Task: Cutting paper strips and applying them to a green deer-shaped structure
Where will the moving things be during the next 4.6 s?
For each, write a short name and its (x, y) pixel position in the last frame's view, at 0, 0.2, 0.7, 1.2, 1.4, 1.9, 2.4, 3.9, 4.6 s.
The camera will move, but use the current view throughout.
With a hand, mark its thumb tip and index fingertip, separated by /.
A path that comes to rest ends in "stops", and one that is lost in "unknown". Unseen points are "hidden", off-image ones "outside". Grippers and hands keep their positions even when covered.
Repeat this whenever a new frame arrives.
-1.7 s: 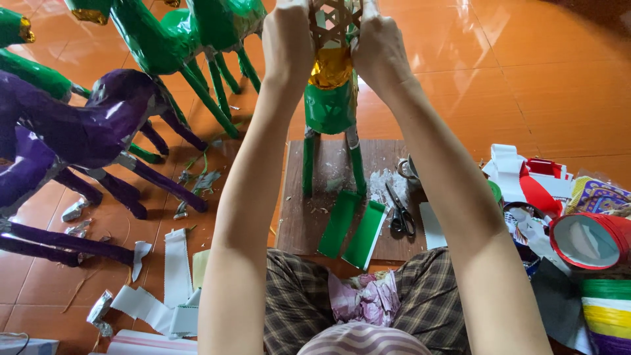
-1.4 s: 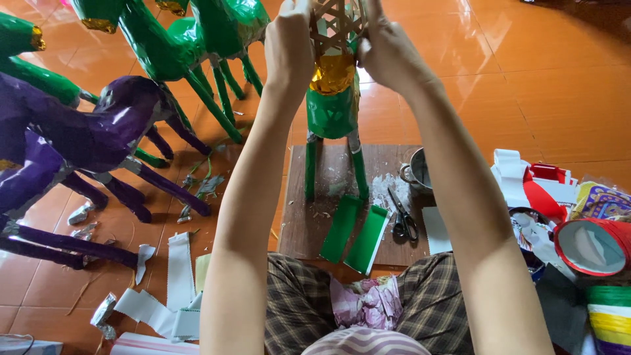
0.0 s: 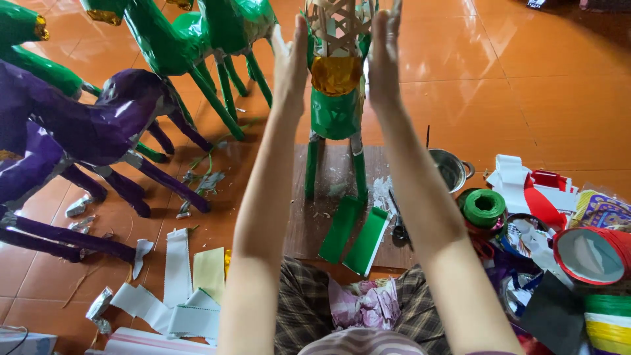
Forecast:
green paper deer with woven bamboo head: (336, 101) (335, 109) (336, 109) (325, 104) (330, 110) (322, 111) (303, 106) (338, 135) (352, 131)
small green paper piece: hidden hidden hidden hidden hidden hidden hidden (312, 97) (324, 50)
left hand: (300, 25)/(277, 27) (323, 28)/(291, 22) (332, 23)/outside (310, 136)/(295, 117) (327, 161)/(316, 137) (318, 149)/(316, 131) (315, 166)/(300, 136) (317, 111)/(326, 104) (325, 64)/(320, 44)
right hand: (381, 19)/outside (345, 24)/outside (350, 20)/outside outside/(337, 0) (295, 28)/(315, 6) (300, 48)/(299, 13) (363, 52)/(370, 27) (335, 18)/(338, 10) (320, 27)/(326, 11)

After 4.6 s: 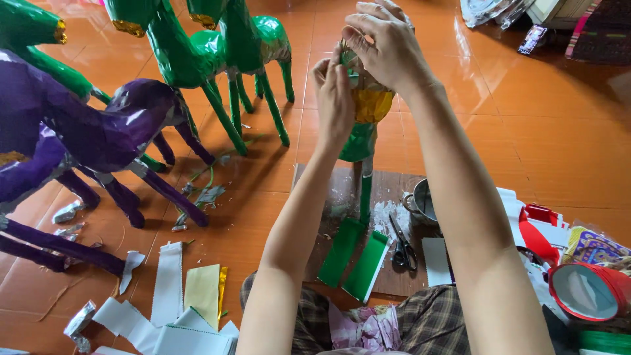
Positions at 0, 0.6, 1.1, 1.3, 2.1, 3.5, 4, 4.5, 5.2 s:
left hand: (341, 67)/(338, 49) (342, 67)/(342, 49) (347, 71)/(343, 62) (347, 69)/(345, 64) (339, 66)/(335, 57) (326, 51)/(327, 50) (343, 40)/(346, 32) (340, 50)/(325, 22) (368, 110)/(354, 94)

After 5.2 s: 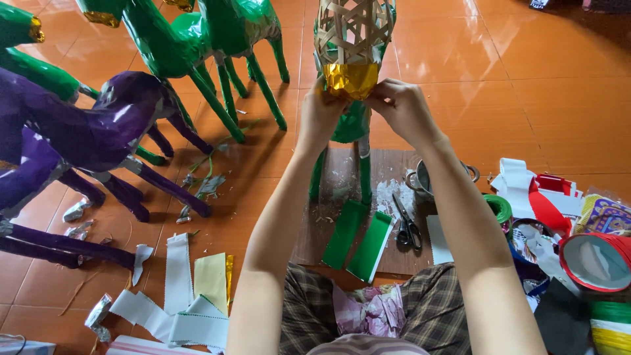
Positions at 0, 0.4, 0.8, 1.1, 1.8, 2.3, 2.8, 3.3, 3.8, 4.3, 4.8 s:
green paper deer with woven bamboo head: (350, 110) (349, 113) (352, 101) (354, 103) (335, 104) (336, 94) (288, 164) (311, 160) (312, 154) stops
long green paper strip with white back: (344, 235) (344, 235) (344, 235) (344, 235) (344, 235) (344, 235) (344, 235) (344, 235) (344, 230) (356, 216) (372, 250)
left hand: (353, 93)/(338, 77) (354, 101)/(341, 87) (348, 103)/(326, 85) (347, 103)/(325, 78) (270, 259)/(269, 263) (265, 251)/(266, 254) (294, 246)/(275, 223) (329, 240)/(324, 241) (330, 270)/(328, 262) (347, 271)/(349, 268) (365, 260)/(360, 258)
right hand: (365, 95)/(370, 101) (358, 94)/(373, 116) (355, 100)/(361, 126) (357, 97)/(356, 126) (304, 142)/(317, 134) (319, 126)/(320, 130) (350, 150)/(348, 135) (353, 147)/(351, 124) (364, 205)/(364, 199) (376, 201)/(372, 198) (370, 274)/(370, 254)

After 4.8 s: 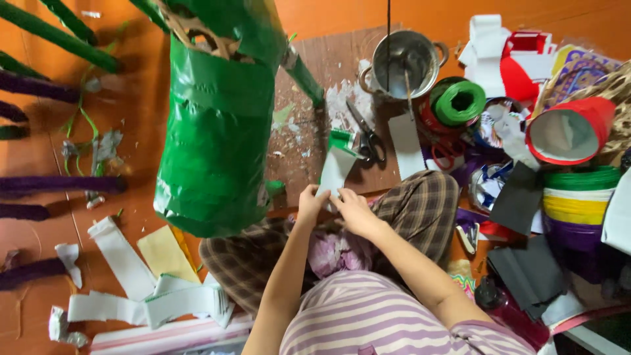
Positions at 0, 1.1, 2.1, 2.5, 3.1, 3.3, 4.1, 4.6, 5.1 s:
long green paper strip with white back: (335, 173) (310, 165) (318, 174) (315, 174) (311, 167) (311, 167) (305, 173) (324, 187) (340, 183)
thin wooden glue brush: (408, 94) (396, 115) (326, 217) (338, 191) (306, 159) (314, 160) (398, 101) (427, 91) (427, 91)
left hand: (331, 190)/(324, 187) (315, 186)/(309, 185) (304, 183)/(302, 187) (302, 188)/(299, 188) (310, 192)/(306, 189) (312, 191)/(306, 191) (315, 215)/(315, 210) (326, 229)/(326, 223) (287, 269)/(292, 260)
right hand: (339, 213)/(335, 192) (409, 147)/(407, 134) (351, 238)/(341, 228) (359, 215)/(351, 207) (322, 175)/(314, 165) (335, 177)/(326, 167) (414, 115)/(403, 113) (345, 183)/(339, 180) (352, 172)/(348, 171)

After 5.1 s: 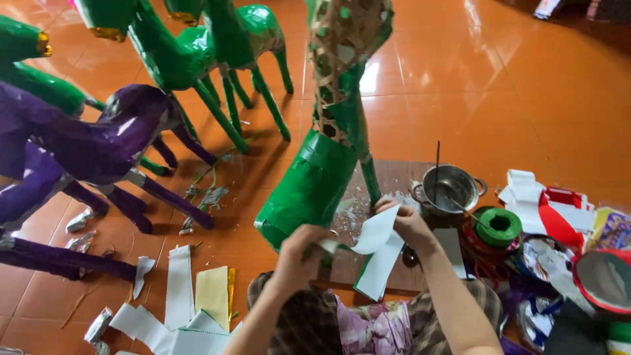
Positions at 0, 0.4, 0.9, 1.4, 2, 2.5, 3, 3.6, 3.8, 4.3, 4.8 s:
green paper deer with woven bamboo head: (317, 173) (317, 173) (293, 148) (294, 151) (308, 156) (320, 165) (315, 151) stops
long green paper strip with white back: (373, 235) (325, 158) (320, 116) (316, 122) (321, 127) (335, 131) hidden hidden hidden hidden hidden
short green paper strip with white back: (449, 251) (449, 251) (449, 251) (449, 251) (449, 251) (449, 251) (449, 251) (439, 224) (446, 216) (371, 230) (361, 230)
thin wooden glue brush: (463, 210) (463, 210) (463, 210) (463, 210) (463, 210) (463, 210) (463, 210) (463, 210) (463, 210) (447, 180) (445, 187)
left hand: (323, 249)/(330, 235) (281, 130)/(291, 135) (300, 95)/(302, 100) (300, 97)/(307, 95) (306, 87)/(315, 90) (307, 67)/(313, 60) (364, 229)/(374, 228) (376, 261)/(384, 255) (390, 263)/(394, 250) (352, 244)/(356, 240) (350, 241)/(353, 232)
right hand: (385, 217)/(382, 216) (361, 146)/(357, 158) (335, 116)/(333, 127) (333, 117)/(333, 127) (346, 134)/(353, 108) (359, 157)/(368, 135) (409, 242)/(409, 238) (445, 237)/(458, 232) (444, 222)/(451, 219) (441, 196)/(441, 195) (454, 199)/(457, 190)

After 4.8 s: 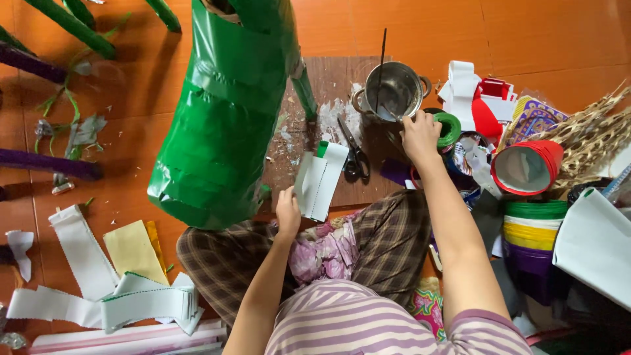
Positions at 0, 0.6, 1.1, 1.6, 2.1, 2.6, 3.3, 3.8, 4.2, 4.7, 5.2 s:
short green paper strip with white back: (306, 182) (294, 185) (290, 190) (291, 182) (292, 183) (292, 183) (294, 184) (293, 182) (290, 189) (314, 196) (261, 99)
thin wooden glue brush: (392, 114) (371, 145) (289, 183) (291, 227) (300, 233) (293, 183) (310, 177) (406, 124) (426, 145) (426, 145) hidden
left hand: (294, 197)/(296, 186) (297, 201)/(290, 189) (291, 202)/(287, 194) (287, 195)/(287, 194) (287, 196)/(285, 196) (288, 196)/(287, 194) (292, 213)/(286, 199) (294, 214)/(294, 212) (288, 217)/(286, 216) (289, 214)/(288, 208) (189, 70)/(189, 59)
right hand: (404, 132)/(407, 122) (382, 168)/(379, 159) (318, 194)/(305, 187) (329, 246)/(319, 237) (336, 255)/(325, 242) (321, 205)/(310, 190) (328, 195)/(318, 183) (388, 142)/(386, 137) (361, 165)/(356, 165) (329, 188)/(325, 175) (305, 83)/(305, 83)

